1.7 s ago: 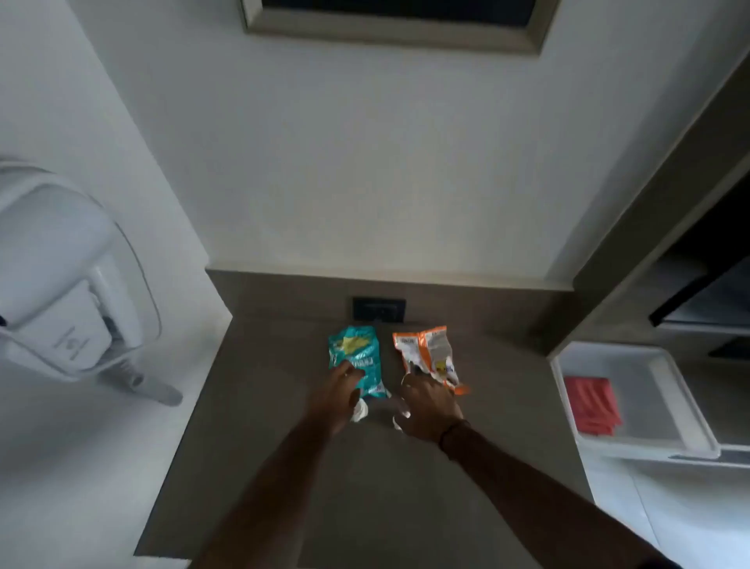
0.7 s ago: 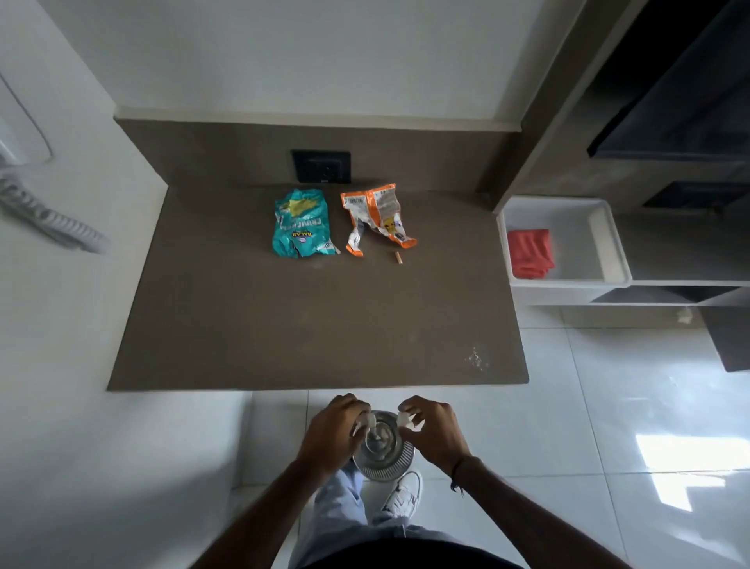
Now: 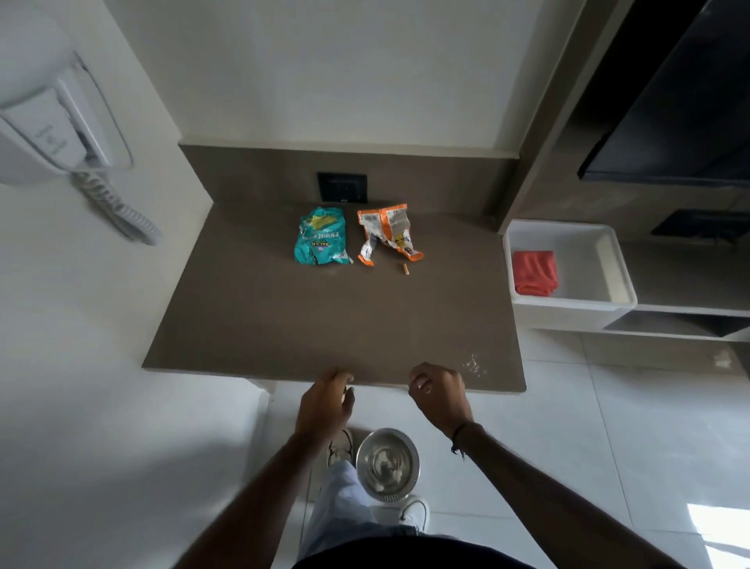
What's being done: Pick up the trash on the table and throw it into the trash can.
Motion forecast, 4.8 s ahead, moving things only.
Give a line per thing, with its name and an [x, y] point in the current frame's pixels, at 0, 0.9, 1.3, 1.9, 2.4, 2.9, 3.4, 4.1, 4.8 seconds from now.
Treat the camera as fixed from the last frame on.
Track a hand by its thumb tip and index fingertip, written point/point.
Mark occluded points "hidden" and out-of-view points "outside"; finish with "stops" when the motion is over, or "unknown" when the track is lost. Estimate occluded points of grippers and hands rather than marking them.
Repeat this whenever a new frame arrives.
teal snack bag: [322, 237] [336, 248] [333, 252] [408, 412] [413, 438] [405, 450] [386, 461] stops
orange and silver wrapper: [388, 231] [383, 230] [368, 221] [424, 390] [403, 463] [391, 464] hidden hidden hidden
white cigarette butt: hidden [350, 261] [350, 261] [350, 261] [350, 261] [350, 261] [350, 261] [350, 261] [363, 324]
orange cigarette butt: [405, 269] [405, 269] [405, 269] [405, 269] [405, 269] [405, 269] [405, 269] [405, 269] [404, 319]
left hand: [349, 383]/[350, 375] [317, 234]/[300, 232] [311, 234]/[306, 239] [349, 346]/[331, 323] [356, 356]/[334, 328] [355, 356]/[334, 327] [356, 354]/[336, 325] [341, 278]/[339, 263] [360, 325]/[362, 328]
right hand: [419, 382]/[410, 380] [397, 227]/[403, 227] [378, 234]/[373, 236] [437, 386]/[450, 378] [415, 445]/[416, 446] [404, 448]/[407, 449] [407, 444]/[404, 440] [399, 267]/[405, 255] [405, 328]/[404, 324]

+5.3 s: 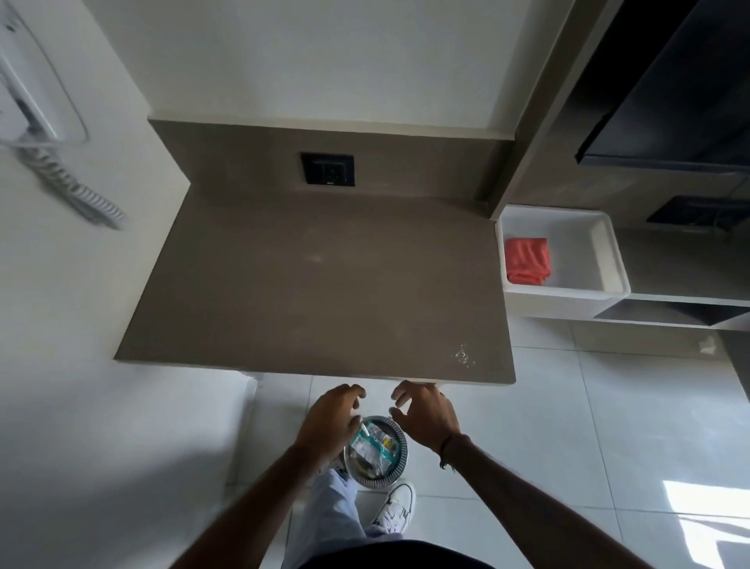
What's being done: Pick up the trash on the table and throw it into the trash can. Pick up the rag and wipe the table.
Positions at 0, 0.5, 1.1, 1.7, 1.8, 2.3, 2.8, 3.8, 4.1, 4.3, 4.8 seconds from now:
folded red rag: [527, 260] [527, 260] [527, 260] [528, 257] [531, 256] [474, 281] [458, 295] stops
round metal trash can: [376, 452] [376, 452] [376, 452] [376, 452] [376, 452] [376, 452] [376, 452] [379, 455] [381, 476] [383, 487] [378, 467]
left hand: [360, 413]/[364, 394] [370, 356]/[373, 347] [503, 266]/[498, 251] [527, 259]/[517, 243] [525, 257]/[522, 245] [462, 286]/[458, 272] [403, 361]/[407, 360] [352, 436]/[352, 435] [346, 457]/[348, 454] [344, 469]/[345, 461] [333, 464]/[329, 456]
right hand: [393, 408]/[395, 400] [422, 358]/[421, 350] [542, 260]/[558, 253] [546, 261]/[541, 265] [545, 260]/[540, 264] [484, 284]/[486, 286] [452, 359]/[456, 364] [411, 463]/[408, 461] [426, 489]/[422, 484] [434, 511]/[432, 506] [448, 438]/[452, 428]

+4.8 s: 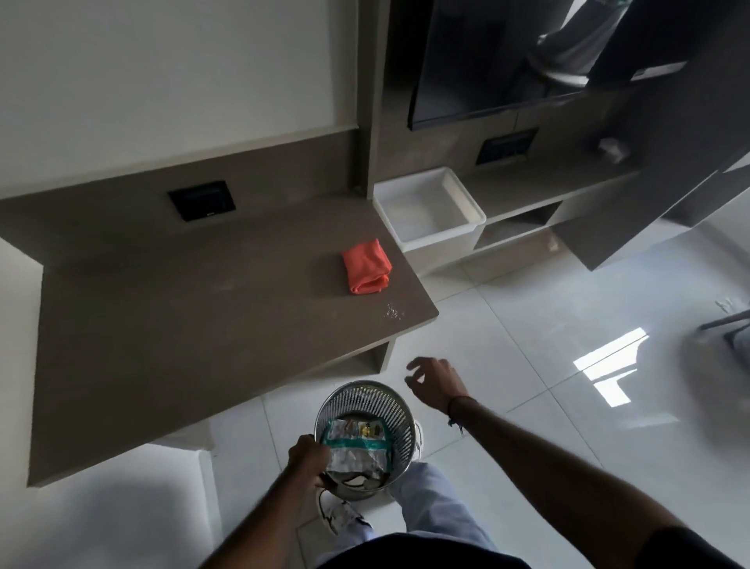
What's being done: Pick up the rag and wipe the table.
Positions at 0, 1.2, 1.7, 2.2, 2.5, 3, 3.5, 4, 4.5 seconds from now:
folded red rag: [367, 267] [396, 310] [401, 288] [339, 341] [360, 323] [360, 323] [360, 323] [360, 323] [372, 301]
round metal trash can: [366, 439] [362, 398] [352, 408] [343, 425] [345, 429] [359, 436] [362, 450] [365, 439] [365, 439]
left hand: [326, 458]/[319, 456] [319, 417]/[322, 411] [310, 431]/[313, 424] [305, 449]/[303, 439] [312, 454]/[306, 445] [331, 453]/[330, 446] [352, 477]/[342, 458] [338, 392]/[345, 390] [365, 291]/[355, 288]
right hand: [410, 378]/[409, 370] [402, 311]/[384, 304] [399, 292]/[394, 280] [348, 340]/[344, 325] [382, 310]/[388, 307] [393, 421]/[382, 412] [393, 446]/[389, 437] [400, 371]/[391, 370] [386, 293]/[389, 288]

